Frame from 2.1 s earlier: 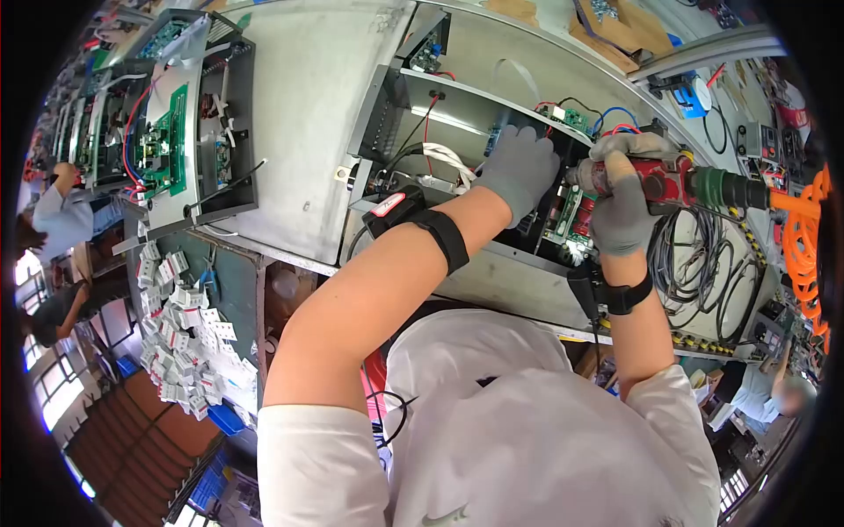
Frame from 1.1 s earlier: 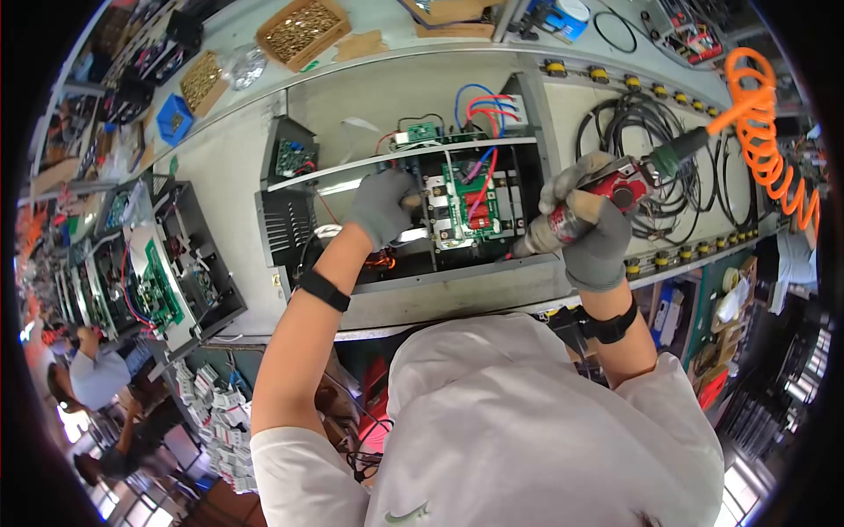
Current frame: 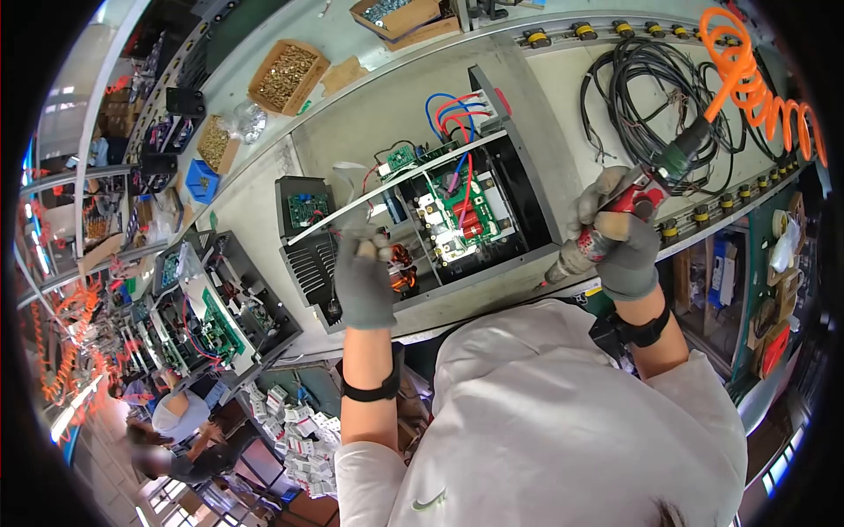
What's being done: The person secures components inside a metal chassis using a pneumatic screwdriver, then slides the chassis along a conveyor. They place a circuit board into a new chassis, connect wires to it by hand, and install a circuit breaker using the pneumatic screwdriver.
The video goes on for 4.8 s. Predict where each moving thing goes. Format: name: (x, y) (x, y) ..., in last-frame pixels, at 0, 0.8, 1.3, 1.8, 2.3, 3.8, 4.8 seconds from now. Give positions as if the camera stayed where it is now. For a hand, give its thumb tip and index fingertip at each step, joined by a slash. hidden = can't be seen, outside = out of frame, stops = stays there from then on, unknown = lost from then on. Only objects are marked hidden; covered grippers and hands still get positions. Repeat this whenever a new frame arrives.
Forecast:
red pneumatic screwdriver: (628, 211) (612, 238) (635, 242) (660, 227) (645, 202) (522, 187) (482, 203)
left hand: (368, 235)/(370, 211) (451, 254)/(476, 259) (463, 253)/(486, 256) (454, 193)/(431, 205) (418, 222)/(423, 225) (413, 212)/(435, 190) (419, 217)/(427, 203)
right hand: (608, 224)/(604, 186) (617, 238)/(632, 176) (650, 249)/(668, 189) (662, 228)/(670, 178) (642, 203)/(638, 160) (470, 204)/(472, 177) (433, 220)/(426, 206)

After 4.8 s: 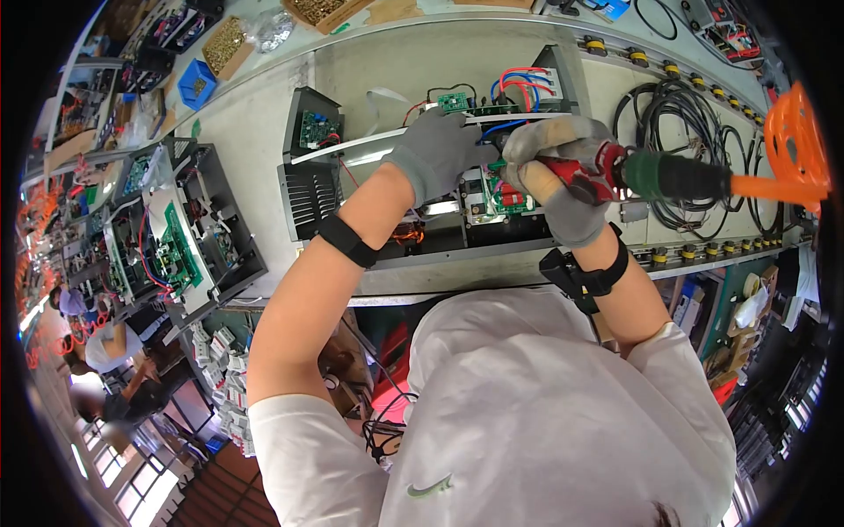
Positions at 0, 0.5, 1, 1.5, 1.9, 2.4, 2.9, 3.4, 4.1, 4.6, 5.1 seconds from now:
red pneumatic screwdriver: (585, 171) (560, 157) (560, 160) (555, 159) (677, 196) (721, 245) (717, 241) (717, 230) (713, 225) (690, 205) (651, 210)
left hand: (461, 169)/(473, 157) (468, 168)/(480, 155) (468, 159)/(478, 156) (468, 161)/(476, 156) (444, 156)/(448, 137) (540, 201)/(547, 212) (554, 206)/(557, 220) (538, 199)/(527, 188) (540, 167)/(544, 175) (533, 163)/(525, 168) (529, 153)/(516, 158)
right hand: (519, 171)/(527, 153) (492, 166)/(495, 147) (489, 165)/(489, 143) (485, 168)/(491, 141) (665, 194)/(686, 156) (727, 245)/(746, 205) (717, 249)/(743, 210) (728, 229)/(733, 192) (716, 216)/(721, 188) (668, 185)/(675, 169) (597, 189)/(619, 177)

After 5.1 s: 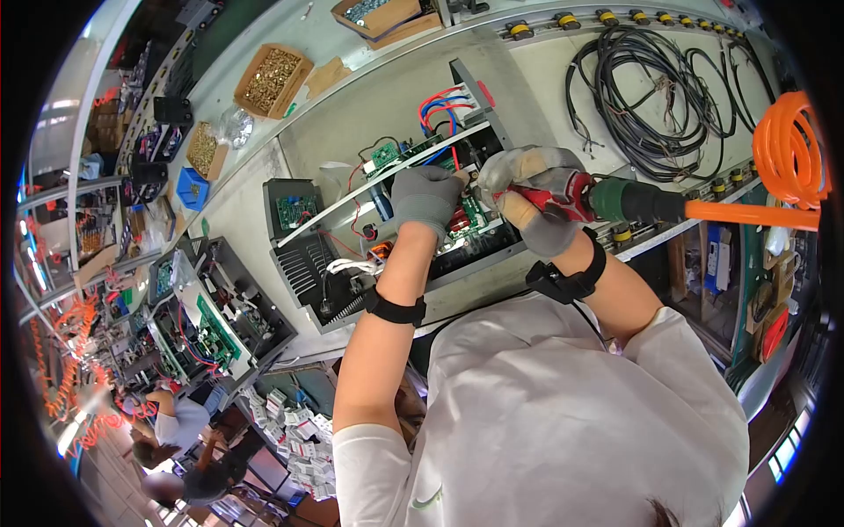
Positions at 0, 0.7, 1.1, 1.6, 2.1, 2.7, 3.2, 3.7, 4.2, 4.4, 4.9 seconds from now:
red pneumatic screwdriver: (564, 195) (469, 157) (515, 159) (601, 199) (553, 119) (489, 79) (593, 187) (621, 270) (636, 297) (616, 291) (477, 270)
metal chassis with circuit boards: (396, 208) (396, 208) (396, 208) (396, 208) (396, 208) (389, 213) (393, 184) (427, 208) (577, 148) (628, 145) (712, 148)
grey-green pallet board: (415, 184) (415, 184) (415, 184) (415, 184) (415, 184) (415, 184) (415, 184) (415, 184) (529, 161) (582, 149) (672, 141)
left hand: (462, 175)/(454, 183) (444, 174)/(433, 177) (375, 226)/(371, 228) (409, 276)/(410, 252) (314, 274)/(279, 264) (291, 268)/(294, 264) (314, 271)/(298, 255) (365, 294)/(357, 278) (506, 251)/(499, 203) (504, 265)/(509, 222) (206, 410)/(205, 411)
right hand: (500, 197)/(509, 180) (431, 187)/(429, 166) (447, 182)/(439, 149) (586, 200)/(582, 161) (530, 132)/(534, 125) (477, 109)/(479, 78) (560, 177)/(585, 152) (593, 267)/(617, 255) (617, 293)/(638, 281) (595, 287)/(611, 273) (463, 281)/(463, 260)

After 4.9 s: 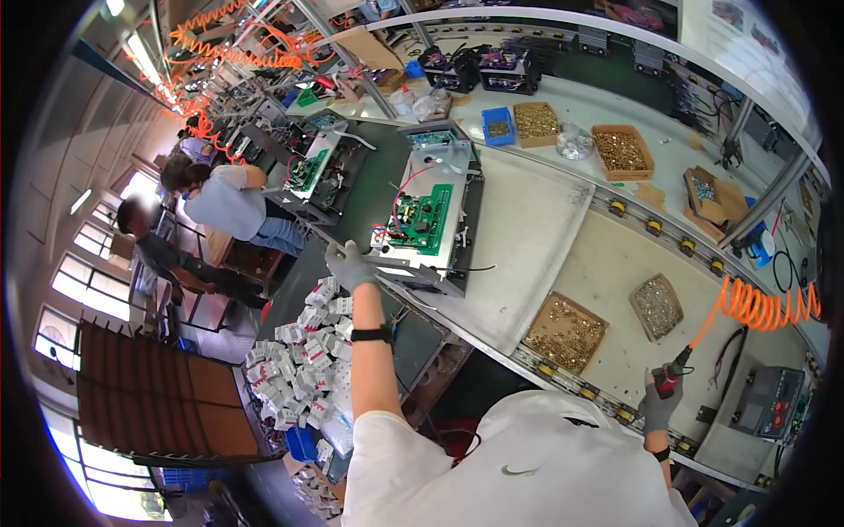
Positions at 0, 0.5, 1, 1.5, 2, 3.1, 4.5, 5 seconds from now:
red pneumatic screwdriver: (666, 379) (624, 350) (637, 354) (685, 302) (654, 316) (687, 399) (648, 467) (625, 466)
metal chassis with circuit boards: (429, 211) (440, 218) (506, 255) (549, 286) (548, 279) (645, 304) (634, 301) (634, 301)
off-white pallet board: (508, 250) (506, 250) (528, 267) (608, 305) stops
left hand: (347, 241)/(337, 239) (386, 266)/(396, 268) (527, 348)/(531, 341) (475, 282)/(441, 265) (484, 213)/(460, 192) (654, 235)/(662, 221) (625, 211)/(624, 210) (629, 217)/(624, 222)
right hand: (652, 379)/(665, 368) (612, 358)/(624, 341) (621, 360)/(634, 346) (668, 305)/(682, 289) (633, 338)/(638, 324) (661, 410)/(667, 402) (634, 461)/(646, 459) (619, 459)/(630, 464)

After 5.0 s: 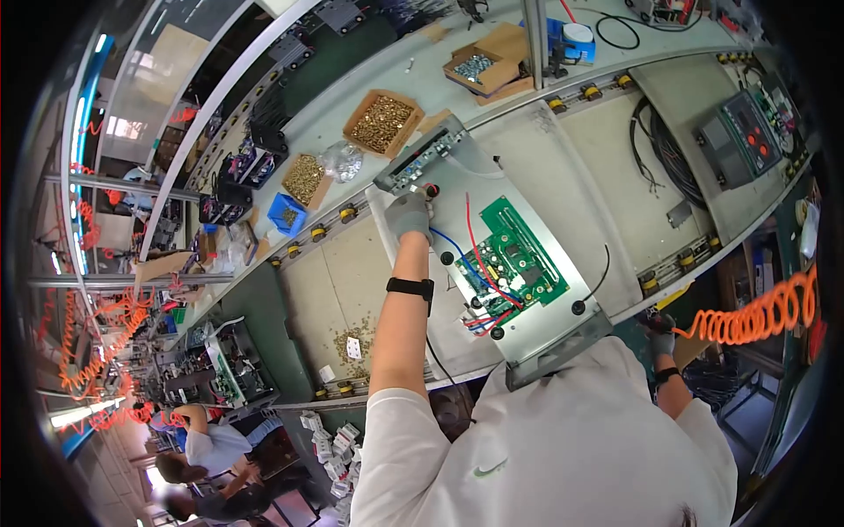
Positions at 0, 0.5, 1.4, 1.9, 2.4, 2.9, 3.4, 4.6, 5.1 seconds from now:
red pneumatic screwdriver: (657, 324) (660, 330) (660, 326) (644, 326) (641, 328) stops
left hand: (421, 187)/(423, 195) (422, 188)/(412, 187) (422, 180)/(384, 175) (418, 192)/(386, 180) (527, 283)/(524, 253) (518, 285)/(515, 263) (531, 307)/(528, 273) (534, 300)/(528, 270) (530, 299)/(527, 268)
right hand: (646, 323)/(659, 314) (650, 322)/(653, 323) (650, 323)/(652, 329) (636, 316)/(633, 324) (571, 261)/(554, 253) (579, 257)/(614, 278) (559, 247)/(548, 247) (560, 293)/(557, 288) (562, 291)/(556, 282)

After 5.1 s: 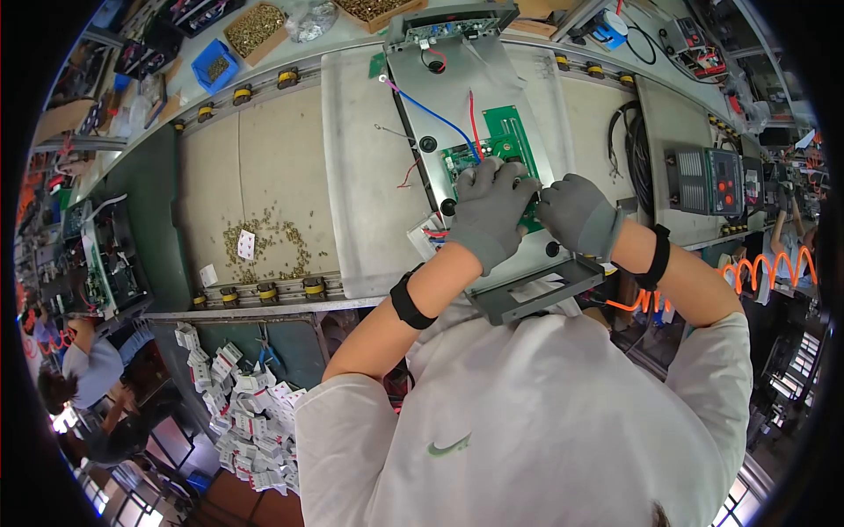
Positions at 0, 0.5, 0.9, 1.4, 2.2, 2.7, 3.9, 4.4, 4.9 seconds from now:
left hand: (522, 225)/(535, 188) (522, 224)/(533, 183) (521, 223)/(532, 184) (520, 223)/(531, 186) (524, 226)/(530, 188) (527, 227)/(534, 194) (521, 203)/(510, 185) (505, 191)/(506, 179) (465, 180)/(455, 177)
right hand: (551, 227)/(546, 216) (550, 214)/(554, 211) (546, 212)/(549, 212) (551, 214)/(541, 213) (536, 139)/(527, 119) (570, 152)/(567, 143) (529, 184)/(510, 178) (525, 191)/(526, 177) (502, 197)/(533, 206)

